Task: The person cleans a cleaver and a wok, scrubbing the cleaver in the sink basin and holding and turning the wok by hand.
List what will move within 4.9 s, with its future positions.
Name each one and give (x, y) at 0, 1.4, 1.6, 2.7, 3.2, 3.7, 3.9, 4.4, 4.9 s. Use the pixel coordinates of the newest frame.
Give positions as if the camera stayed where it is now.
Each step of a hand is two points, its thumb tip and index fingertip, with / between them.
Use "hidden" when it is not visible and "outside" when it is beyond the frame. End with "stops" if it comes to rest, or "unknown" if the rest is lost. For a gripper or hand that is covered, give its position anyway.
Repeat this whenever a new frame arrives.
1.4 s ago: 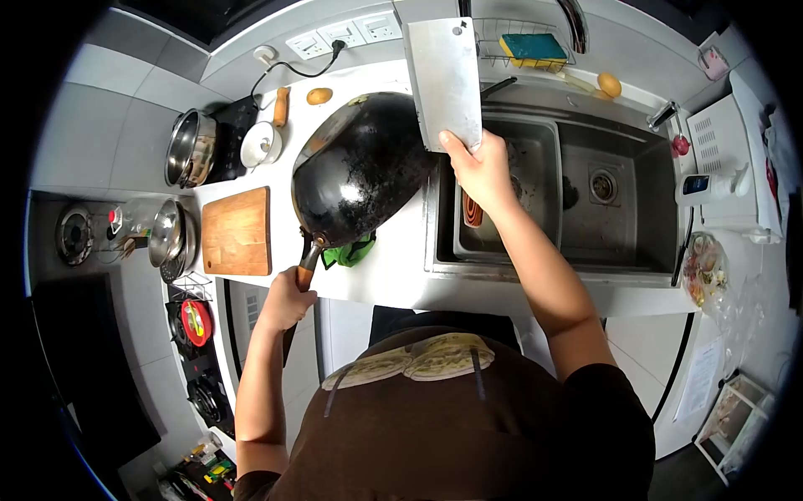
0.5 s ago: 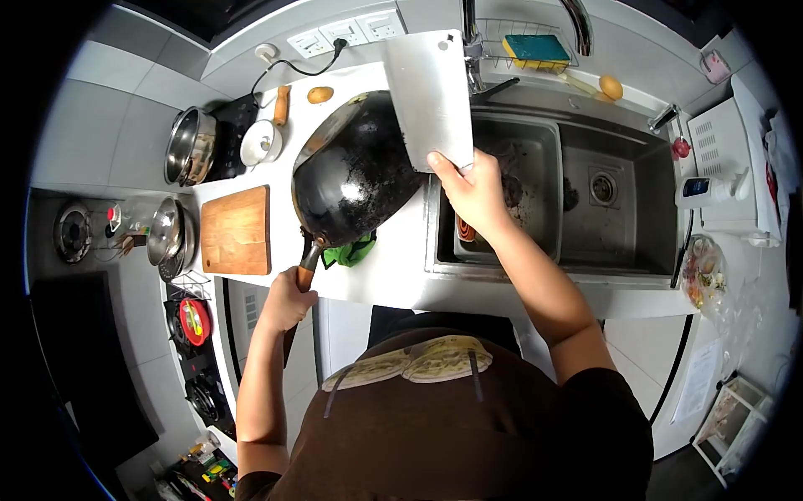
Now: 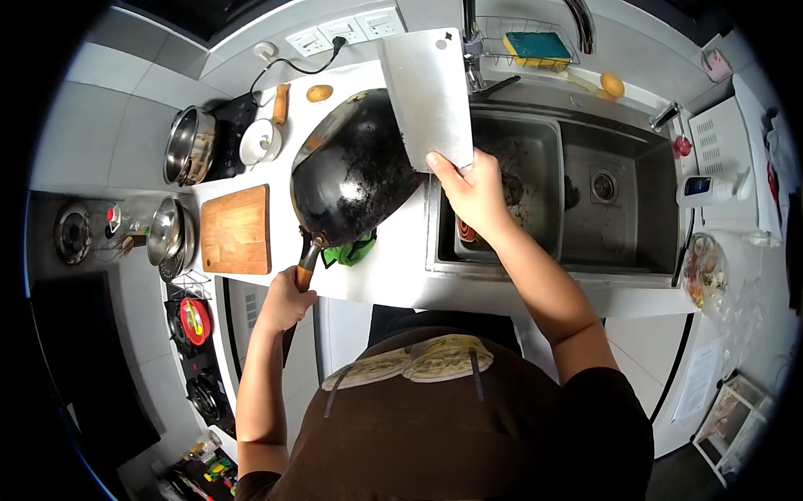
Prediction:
steel cleaver: (430, 105) (410, 119) (439, 102) (465, 91) (436, 79) (433, 83) (428, 88) (437, 87) (428, 94)
right hand: (430, 157)/(434, 155) (421, 170)/(423, 165) (430, 157)/(433, 152) (442, 146)/(442, 146) (434, 130)/(438, 136) (435, 128)/(437, 134) (431, 136)/(432, 135) (435, 134)/(436, 133) (434, 141)/(439, 139)

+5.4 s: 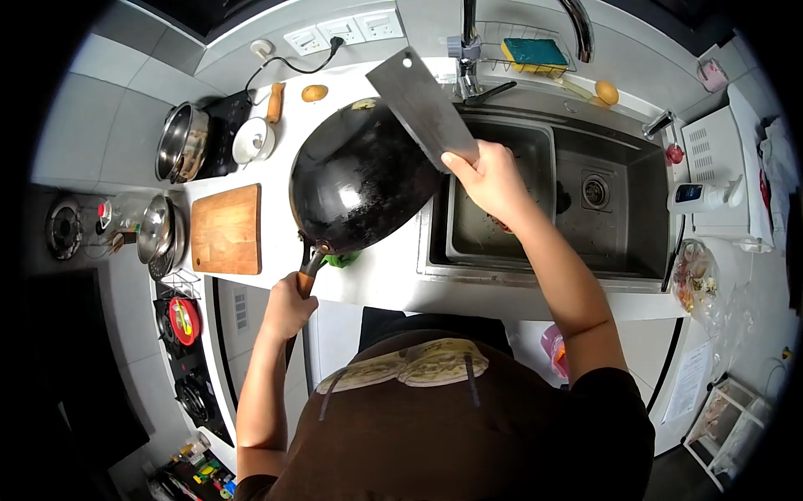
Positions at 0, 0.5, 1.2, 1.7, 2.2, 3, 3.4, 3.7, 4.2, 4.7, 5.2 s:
black wok with wooden handle: (361, 178) (365, 169) (361, 176) (362, 170) (354, 173) (362, 184) (365, 184) (366, 187) (351, 179) (327, 184) (325, 196)
steel cleaver: (425, 114) (393, 195) (423, 163) (399, 206) (473, 150) (485, 175) (498, 154) (489, 159) (475, 145) (452, 114) (367, 150)
left hand: (312, 298)/(303, 290) (317, 301)/(307, 295) (322, 304)/(312, 300) (322, 304)/(312, 300) (323, 303)/(314, 301) (329, 295)/(319, 293) (331, 291)/(323, 287) (333, 289)/(326, 286) (327, 293)/(307, 292) (300, 299)/(286, 298) (282, 303)/(276, 296)
right hand: (443, 157)/(458, 161) (453, 200)/(463, 201) (468, 188)/(480, 185) (464, 208)/(470, 209) (502, 182)/(517, 183) (492, 198)/(503, 196) (511, 182)/(517, 188) (511, 190)/(514, 189) (493, 181)/(496, 175) (483, 155)/(484, 145) (438, 173)/(435, 159)

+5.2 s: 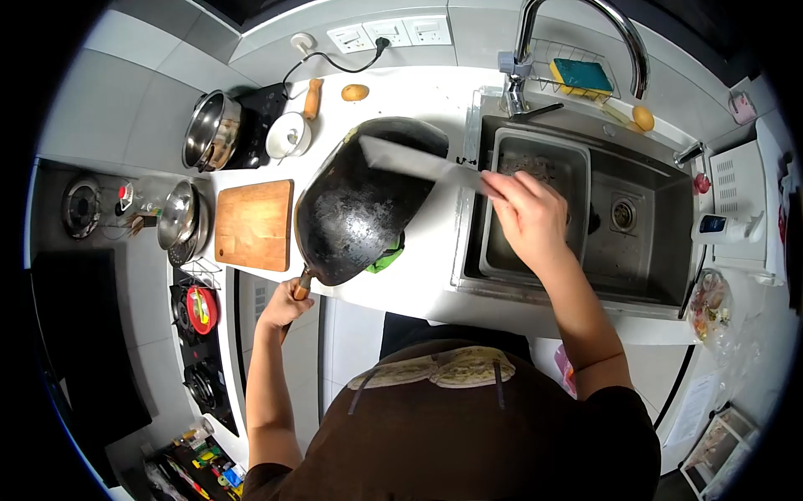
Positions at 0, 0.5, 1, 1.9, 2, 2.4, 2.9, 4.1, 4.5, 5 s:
black wok with wooden handle: (364, 200) (370, 193) (370, 202) (371, 195) (374, 198) (377, 191) (377, 195) (376, 198) (365, 192) (368, 192)
steel cleaver: (424, 164) (391, 230) (411, 190) (434, 175) (444, 169) (412, 216) (440, 171) (454, 157) (460, 151) (456, 157)
right hand: (494, 195)/(493, 181) (467, 220)/(469, 209) (479, 196)/(489, 198) (500, 189)/(505, 195) (506, 188)/(511, 192) (488, 214)/(492, 215) (502, 189)/(508, 190) (503, 190)/(519, 189) (507, 181)/(523, 182) (503, 191)/(519, 191)

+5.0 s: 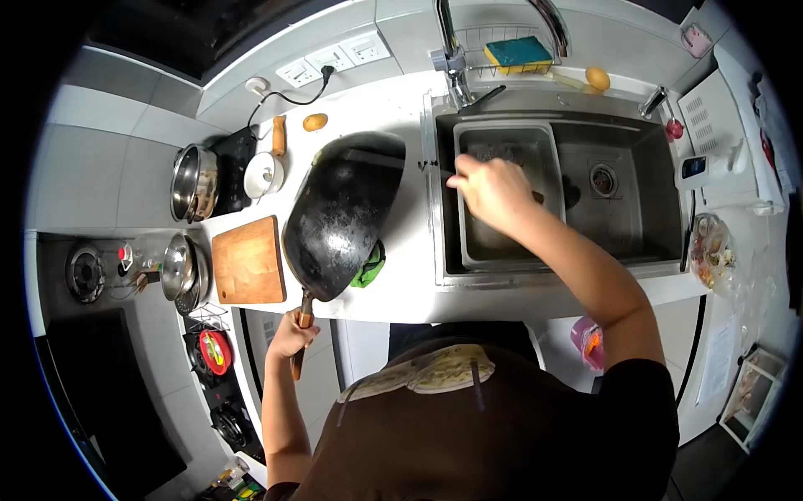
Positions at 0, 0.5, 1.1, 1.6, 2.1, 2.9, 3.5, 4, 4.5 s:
black wok with wooden handle: (340, 213) (322, 209) (312, 205) (310, 201) (306, 199) (322, 204) stops
steel cleaver: (401, 163) (493, 160) (503, 175) (495, 159) (467, 152) (318, 107) (315, 116) (319, 108) (313, 112)
left hand: (318, 331)/(309, 327) (331, 330)/(322, 326) (332, 330)/(324, 327) (335, 329)/(325, 325) (338, 319)/(326, 322) (336, 328)/(326, 326) (338, 319)/(327, 324) (324, 303)/(328, 325) (326, 303)/(329, 324)
right hand: (453, 184)/(469, 180) (507, 192)/(516, 191) (511, 197)/(521, 194) (510, 187)/(519, 183) (487, 187)/(499, 186) (343, 155)/(354, 158) (338, 172)/(351, 167) (340, 164)/(351, 155) (343, 170)/(356, 162)

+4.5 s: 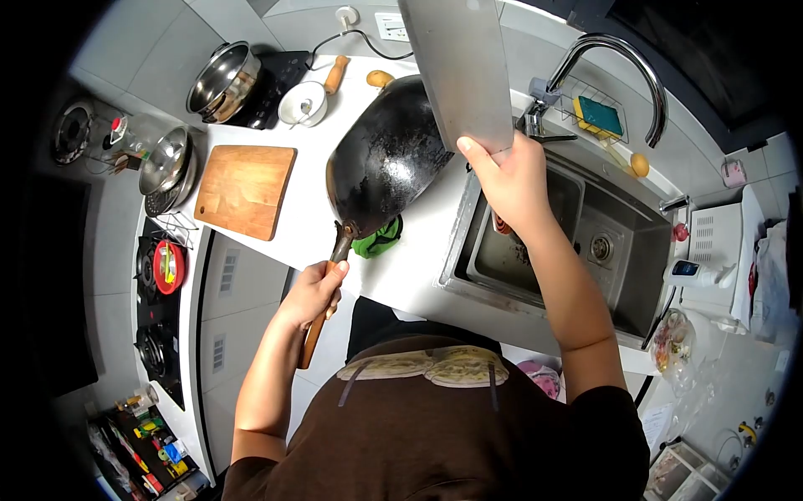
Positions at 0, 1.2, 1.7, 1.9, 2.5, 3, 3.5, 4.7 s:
black wok with wooden handle: (383, 157) (377, 147) (342, 136) (357, 138) (380, 143) stops
steel cleaver: (462, 73) (457, 60) (453, 50) (424, 37) (416, 35) (428, 36) (442, 45) (427, 66)
left hand: (347, 261)/(338, 285) (356, 262)/(351, 281) (369, 265)/(366, 277) (377, 268)/(374, 279) (385, 271)/(378, 282) (385, 271)/(381, 282) (387, 271)/(382, 281) (391, 268)/(385, 280)
right hand: (464, 140)/(471, 139) (457, 112)/(465, 111) (452, 101)/(458, 104) (431, 89)/(434, 91) (435, 83)/(442, 84) (446, 85)/(450, 83) (453, 100)/(463, 103) (447, 135)/(455, 132)

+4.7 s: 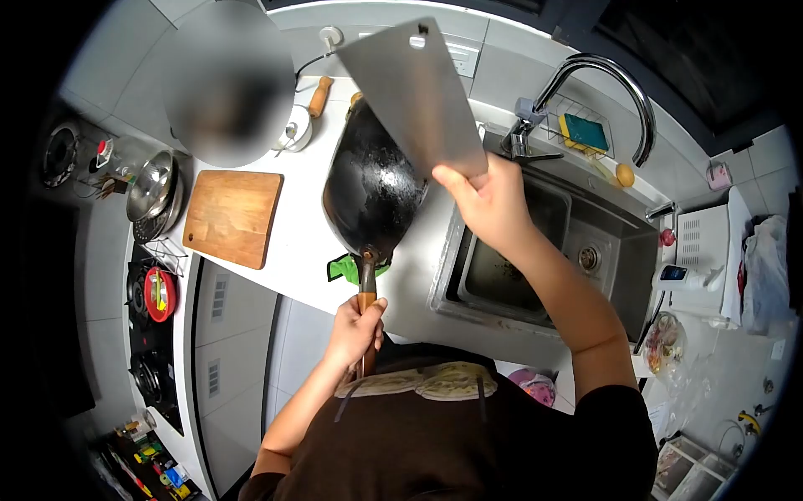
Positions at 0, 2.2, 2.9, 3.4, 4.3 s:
steel cleaver: (417, 100) (417, 61) (413, 71) (418, 75) (419, 59)
right hand: (438, 173)/(445, 167) (428, 118)/(434, 115) (431, 137)/(439, 137) (431, 148)/(442, 146) (428, 121)/(436, 120)

